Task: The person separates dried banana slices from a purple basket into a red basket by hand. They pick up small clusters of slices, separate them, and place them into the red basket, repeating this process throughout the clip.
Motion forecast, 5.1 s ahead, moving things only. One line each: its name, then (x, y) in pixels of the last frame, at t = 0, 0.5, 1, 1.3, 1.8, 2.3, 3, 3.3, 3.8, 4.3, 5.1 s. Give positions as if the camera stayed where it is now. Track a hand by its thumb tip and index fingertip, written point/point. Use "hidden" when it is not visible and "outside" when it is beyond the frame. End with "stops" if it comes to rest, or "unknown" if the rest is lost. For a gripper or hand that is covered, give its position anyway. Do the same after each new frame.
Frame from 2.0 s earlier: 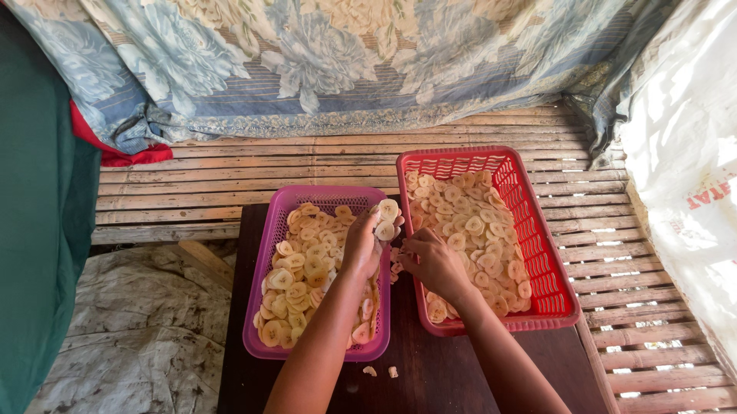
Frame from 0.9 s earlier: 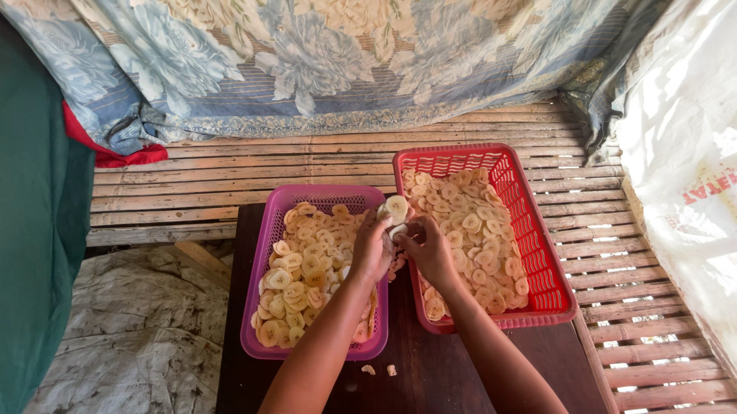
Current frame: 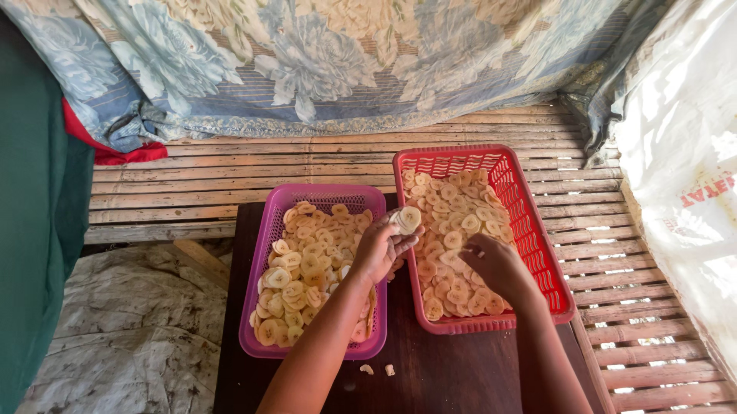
small cluster of banana slices: (405, 220) (416, 230) (419, 234) (417, 232) (415, 232) (417, 232) (416, 239) (416, 242) (419, 240) (430, 241) (436, 247)
banana slice: hidden hidden hidden (429, 230) (450, 244) hidden hidden hidden hidden hidden hidden
banana slice: hidden hidden hidden hidden hidden hidden (437, 244) (471, 251) hidden hidden hidden
left hand: (395, 226)/(409, 211) (415, 233)/(424, 230) (413, 236)/(423, 233) (416, 236)/(420, 234) (410, 233)/(416, 232) (414, 234)/(416, 232) (425, 247)/(426, 241) (420, 243)/(424, 240) (413, 239)/(423, 226) (423, 247)/(431, 235) (429, 251)/(432, 247)
right hand: (462, 254)/(468, 247) (432, 233)/(436, 222) (435, 235)/(439, 224) (434, 236)/(438, 221) (454, 246)/(455, 238) (463, 270)/(472, 264) (451, 253)/(453, 238) (476, 257)/(477, 247) (508, 287)/(515, 269) (440, 241)/(443, 236) (474, 262)/(475, 249)

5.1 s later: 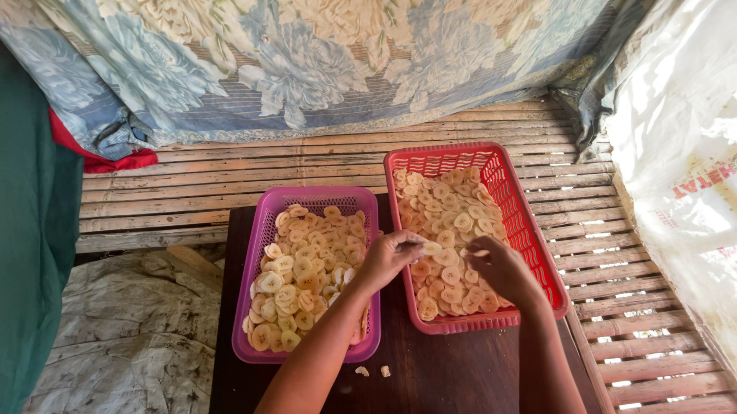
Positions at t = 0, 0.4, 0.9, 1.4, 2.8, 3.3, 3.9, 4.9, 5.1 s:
large cluster of banana slices: hidden hidden hidden hidden hidden (351, 247) (345, 213) (392, 221) (393, 222)
left hand: (423, 250)/(426, 246) (406, 232)/(409, 231) (333, 200)/(335, 194) (365, 252)/(346, 224) (365, 254)/(358, 256) (354, 264)/(356, 244) (343, 207)/(355, 199) (396, 215)/(399, 211) (397, 217)/(401, 211)
right hand: (468, 259)/(469, 246) (455, 279)/(456, 273) (451, 298)/(452, 298) (438, 256)/(445, 262) (414, 225)/(415, 221) (414, 225)/(414, 221) (415, 227)/(414, 222) (456, 196)/(452, 184) (472, 195)/(462, 180)

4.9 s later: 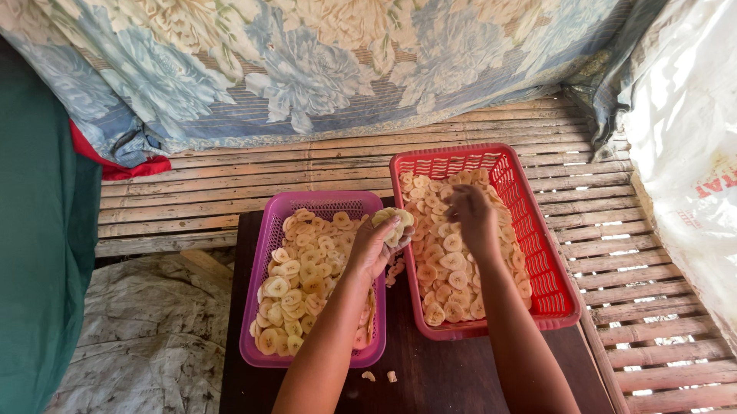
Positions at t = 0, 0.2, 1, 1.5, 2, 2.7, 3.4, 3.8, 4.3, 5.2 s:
banana slice: hidden (468, 200) (472, 194) (493, 189) hidden hidden hidden hidden hidden hidden
right hand: (458, 199)/(454, 187) (474, 198)/(463, 182) (476, 201)/(470, 185) (492, 199)/(481, 201) (439, 212)/(434, 202) (415, 226)/(409, 207) (421, 220)/(416, 209) (419, 222)/(413, 210) (454, 206)/(455, 200) (460, 202)/(466, 193)

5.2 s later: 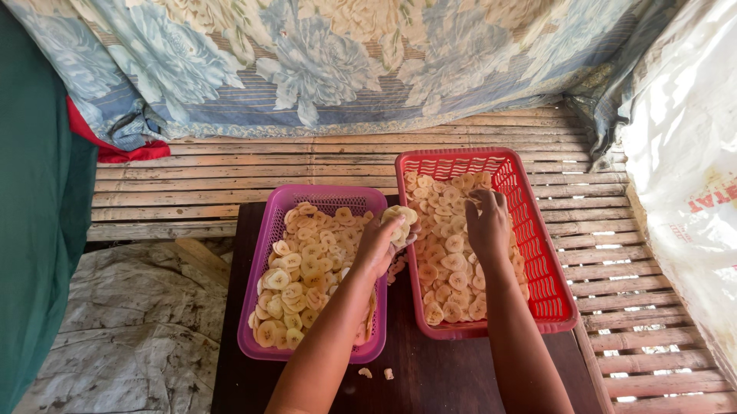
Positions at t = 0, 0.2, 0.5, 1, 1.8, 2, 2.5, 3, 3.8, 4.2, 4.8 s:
left hand: (401, 216)/(410, 211) (395, 214)/(409, 211) (390, 211)/(411, 209) (388, 211)/(404, 201) (389, 214)/(407, 204) (387, 211)/(407, 203) (388, 207)/(406, 200) (403, 212)/(413, 207) (410, 223)/(411, 215) stops
right hand: (468, 203)/(473, 194) (472, 199)/(475, 197) (467, 199)/(472, 192) (400, 242)/(399, 219) (460, 202)/(462, 199) (441, 209)/(443, 202) (408, 235)/(413, 224) (420, 225)/(424, 213) (428, 220)/(428, 211) (446, 212)/(443, 205) (435, 212)/(435, 206)

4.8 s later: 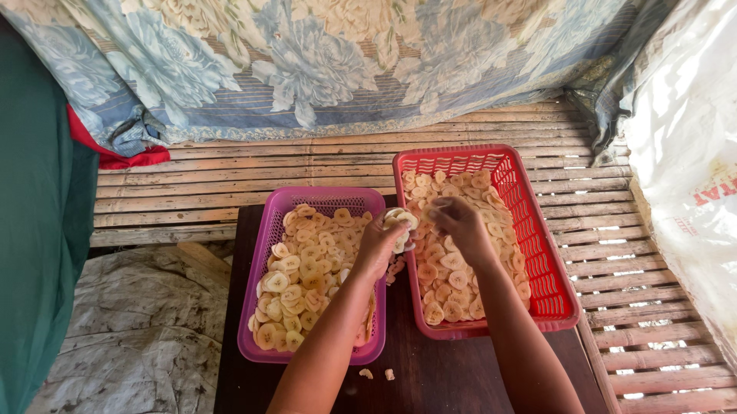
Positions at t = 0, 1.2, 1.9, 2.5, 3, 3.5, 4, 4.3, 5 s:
left hand: (407, 224)/(408, 215) (381, 215)/(396, 206) (381, 211)/(403, 207) (393, 216)/(415, 217) (408, 223)/(418, 217) (405, 225)/(414, 217) (411, 232)/(419, 221) (414, 233)/(420, 221) (412, 227)/(414, 219)
right hand: (433, 211)/(432, 205) (400, 249)/(398, 223) (447, 207)/(449, 199) (412, 238)/(412, 212) (454, 205)/(452, 197) (488, 202)/(494, 186) (418, 232)/(418, 211) stops

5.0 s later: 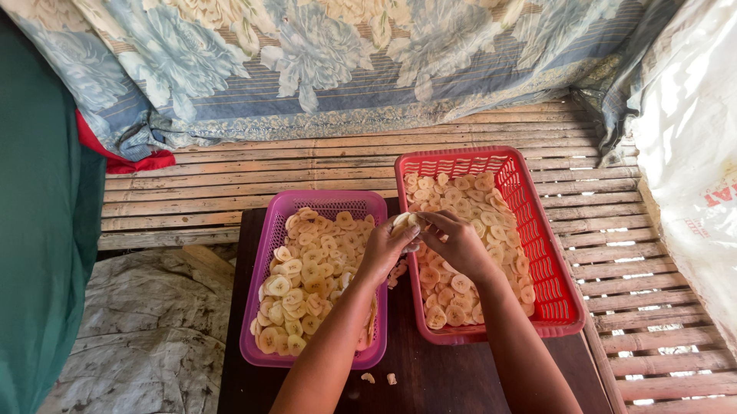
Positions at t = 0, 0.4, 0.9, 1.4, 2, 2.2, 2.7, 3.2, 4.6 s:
banana slice: hidden hidden (417, 216) (422, 213) (497, 205) hidden hidden hidden hidden
right hand: (423, 233)/(420, 212) (427, 230)/(425, 211) (425, 232)/(426, 215) (428, 232)/(426, 205) (493, 206)/(499, 195) (463, 208)/(465, 198) (418, 236)/(420, 214) (470, 207)/(471, 196) (429, 221)/(422, 215)

